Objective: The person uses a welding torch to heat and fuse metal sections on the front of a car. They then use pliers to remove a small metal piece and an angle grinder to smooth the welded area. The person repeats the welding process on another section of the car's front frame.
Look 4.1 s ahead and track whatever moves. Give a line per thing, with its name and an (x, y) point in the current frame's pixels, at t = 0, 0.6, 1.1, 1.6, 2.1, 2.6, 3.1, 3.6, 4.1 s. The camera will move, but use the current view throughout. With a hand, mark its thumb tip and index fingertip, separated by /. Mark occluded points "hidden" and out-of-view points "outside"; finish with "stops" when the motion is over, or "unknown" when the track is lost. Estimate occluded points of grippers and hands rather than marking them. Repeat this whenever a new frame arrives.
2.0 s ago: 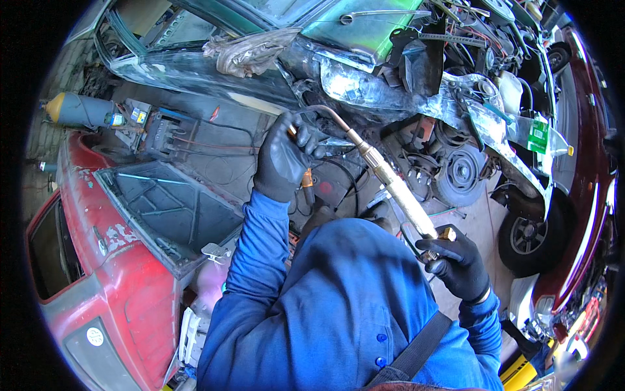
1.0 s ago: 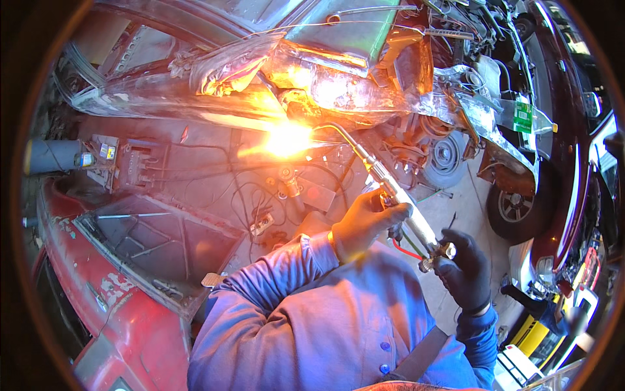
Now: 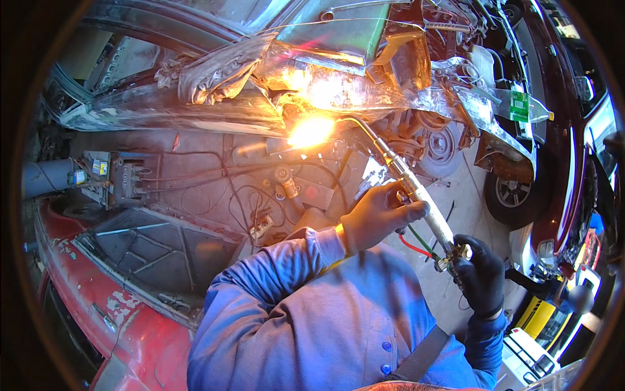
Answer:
brass welding torch: (411, 186) (418, 160) (406, 134) (394, 124) (400, 128) (394, 125) (386, 120) stops
small orange lighter: (401, 197) (403, 176) (388, 152) (370, 138) (379, 143) (373, 141) (364, 136) stops
left hand: (425, 206)/(422, 205) (431, 180)/(425, 176) (420, 153)/(412, 150) (402, 136)/(398, 132) (411, 142)/(406, 141) (406, 140)/(399, 141) (394, 134)/(391, 131) (390, 133)/(388, 131) (390, 130)/(387, 130)
right hand: (455, 262)/(458, 240) (455, 248)/(463, 222) (446, 226)/(455, 194) (432, 209)/(444, 181) (439, 219)/(449, 191) (435, 217)/(445, 189) (430, 210)/(437, 182) stops

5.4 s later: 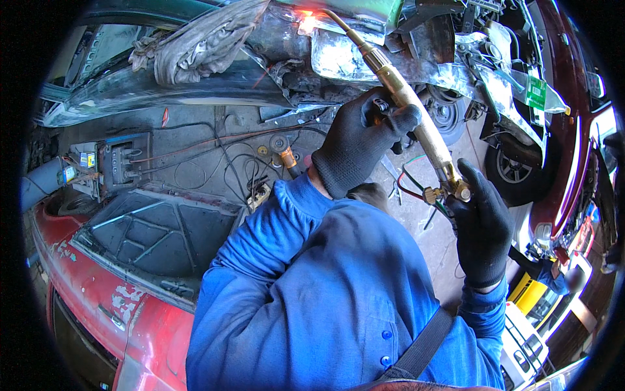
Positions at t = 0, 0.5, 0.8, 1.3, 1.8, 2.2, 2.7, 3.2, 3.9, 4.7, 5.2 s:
brass welding torch: (405, 101) (425, 110) (419, 106) (418, 104) (415, 97) (413, 96) (413, 96) (413, 97) (424, 108) (429, 110) (429, 111)
small orange lighter: (379, 112) (401, 128) (395, 125) (393, 121) (387, 113) (386, 112) (386, 111) (388, 113) (402, 126) (406, 128) (407, 128)
left hand: (417, 113)/(409, 111) (441, 136)/(430, 124) (434, 131)/(422, 121) (431, 126)/(419, 116) (430, 117)/(420, 107) (427, 114)/(419, 103) (425, 113)/(420, 103) (428, 117)/(418, 107) (442, 134)/(432, 122) stops
right hand: (449, 203)/(463, 161) (458, 216)/(474, 191) (452, 211)/(467, 185) (452, 210)/(471, 181) (453, 206)/(472, 174) (453, 203)/(471, 170) (456, 202)/(471, 162) (456, 203)/(472, 168) (458, 215)/(476, 186) stops

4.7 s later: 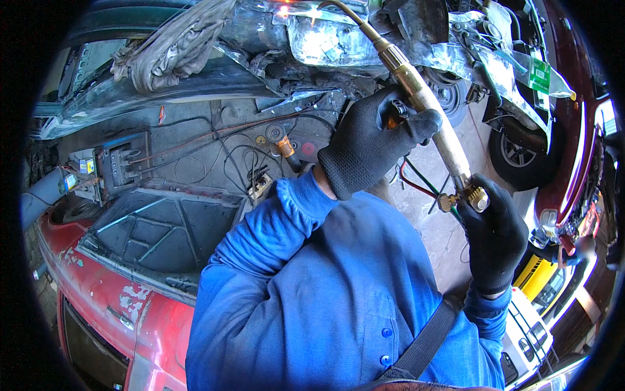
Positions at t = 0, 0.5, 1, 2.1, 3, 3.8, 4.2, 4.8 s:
brass welding torch: (420, 95) (421, 96) (421, 96) (439, 106) stops
small orange lighter: (394, 115) (395, 115) (395, 115) (415, 127) stops
left hand: (438, 125)/(422, 111) (436, 125)/(424, 113) (438, 124)/(424, 109) (457, 137)/(444, 123) (455, 142)/(436, 126) (452, 141)/(438, 120) stops
right hand: (457, 208)/(476, 179) (457, 209)/(474, 179) (461, 209)/(476, 173) (466, 217)/(486, 192) (467, 216)/(484, 191) (467, 216)/(485, 187) (467, 215)/(486, 183) (467, 215)/(488, 182)

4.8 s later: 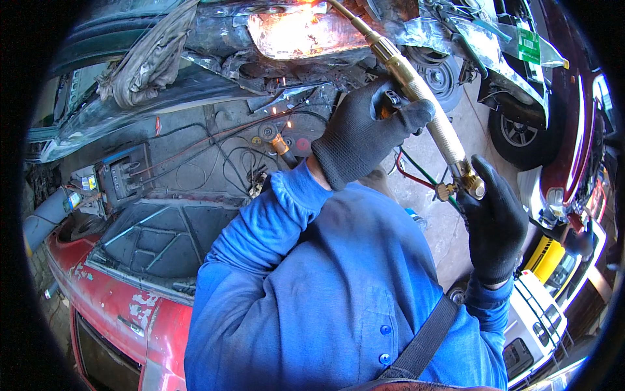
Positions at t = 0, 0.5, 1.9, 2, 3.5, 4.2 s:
brass welding torch: (412, 84) (417, 81) (521, 40) (517, 37) (503, 24) (503, 24)
small orange lighter: (389, 106) (395, 113) (378, 149) (378, 149) hidden hidden
left hand: (429, 112)/(417, 97) (442, 124)/(425, 102) (384, 153)/(380, 145) (385, 151)/(380, 143) (315, 198)/(307, 199) (283, 194)/(278, 190)
right hand: (457, 196)/(475, 157) (455, 204)/(477, 167) (524, 64)/(529, 52) (522, 60)/(527, 48) (522, 50)/(537, 33) (353, 161)/(340, 124)

